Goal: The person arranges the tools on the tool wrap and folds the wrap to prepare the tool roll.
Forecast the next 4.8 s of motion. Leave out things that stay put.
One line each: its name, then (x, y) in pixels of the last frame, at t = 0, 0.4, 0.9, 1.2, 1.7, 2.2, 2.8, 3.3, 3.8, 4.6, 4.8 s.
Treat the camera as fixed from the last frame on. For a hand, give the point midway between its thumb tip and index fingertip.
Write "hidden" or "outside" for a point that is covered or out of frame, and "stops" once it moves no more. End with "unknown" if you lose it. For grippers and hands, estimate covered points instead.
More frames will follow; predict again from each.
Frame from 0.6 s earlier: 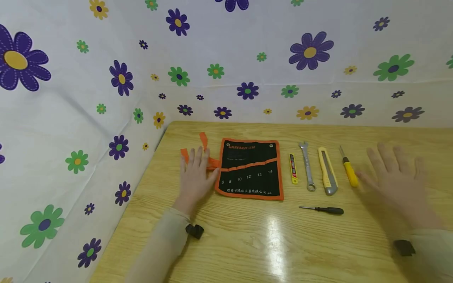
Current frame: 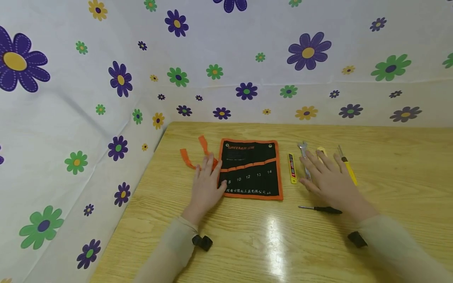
left hand: (225, 169) (234, 173) (239, 178) (238, 178) (234, 174) (229, 170) (230, 167) (233, 166) unknown
right hand: (300, 168) (277, 173) (274, 179) (273, 182) (270, 190) (262, 202) (254, 211) (246, 218) stops

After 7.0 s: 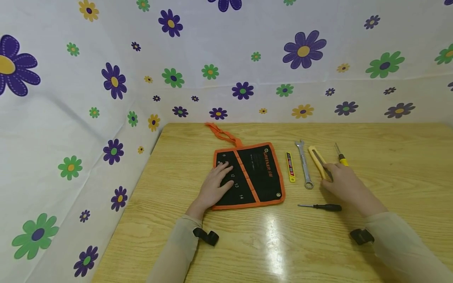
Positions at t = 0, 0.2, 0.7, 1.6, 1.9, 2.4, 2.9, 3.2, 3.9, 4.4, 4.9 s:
yellow utility knife: (321, 165) (320, 164) (326, 160) (286, 187) (284, 191) (280, 192) (272, 195) (269, 196) (264, 197) (259, 198) (256, 199)
right hand: (322, 172) (323, 170) (324, 162) (293, 189) (292, 191) (286, 192) (277, 195) (275, 196) (270, 195) (264, 197) (256, 198)

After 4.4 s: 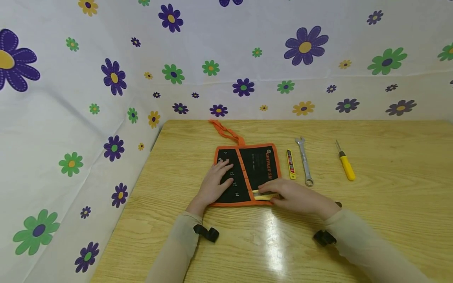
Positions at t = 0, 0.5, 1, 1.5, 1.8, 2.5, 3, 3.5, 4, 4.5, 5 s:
silver wrench: (305, 162) (305, 162) (305, 162) (305, 162) (305, 162) (305, 161) (310, 160) (309, 161) (312, 155) (304, 156) (283, 178)
right hand: (264, 194) (256, 195) (251, 196) (268, 189) (295, 177) (305, 177) (314, 174) (319, 173) (326, 162) (324, 160) (304, 170)

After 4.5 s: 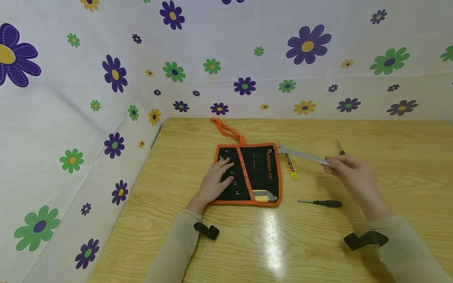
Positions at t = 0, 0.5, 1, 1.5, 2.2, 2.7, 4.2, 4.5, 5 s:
silver wrench: (305, 156) (284, 177) (276, 180) (271, 182) (263, 182) (258, 182) (252, 183) (257, 186) (257, 186)
right hand: (324, 160) (305, 170) (295, 171) (292, 174) (277, 176) (269, 176) (255, 180) (267, 176) (288, 169)

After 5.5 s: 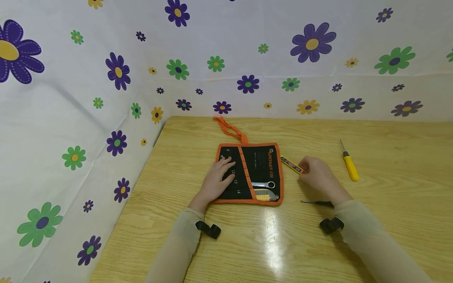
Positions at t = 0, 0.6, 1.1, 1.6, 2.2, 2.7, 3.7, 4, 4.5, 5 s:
yellow blade case: (292, 165) (295, 167) (296, 166) (283, 163) (263, 169) (257, 171) stops
right hand: (299, 170) (304, 173) (305, 171) (291, 167) (271, 168) (263, 171) (251, 172) (254, 172) (279, 179) (315, 194)

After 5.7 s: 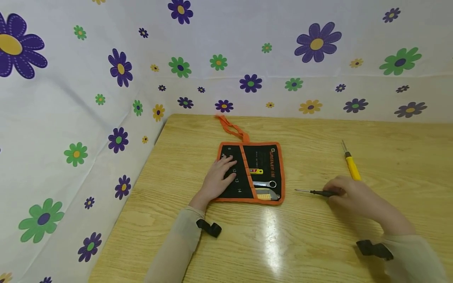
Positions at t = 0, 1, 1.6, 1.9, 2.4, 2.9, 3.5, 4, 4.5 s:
black screwdriver: (318, 193) (276, 163) (265, 162) (258, 163) stops
right hand: (324, 194) (281, 165) (269, 161) (262, 162) (255, 162) (252, 161) (268, 163) (304, 164) (339, 163)

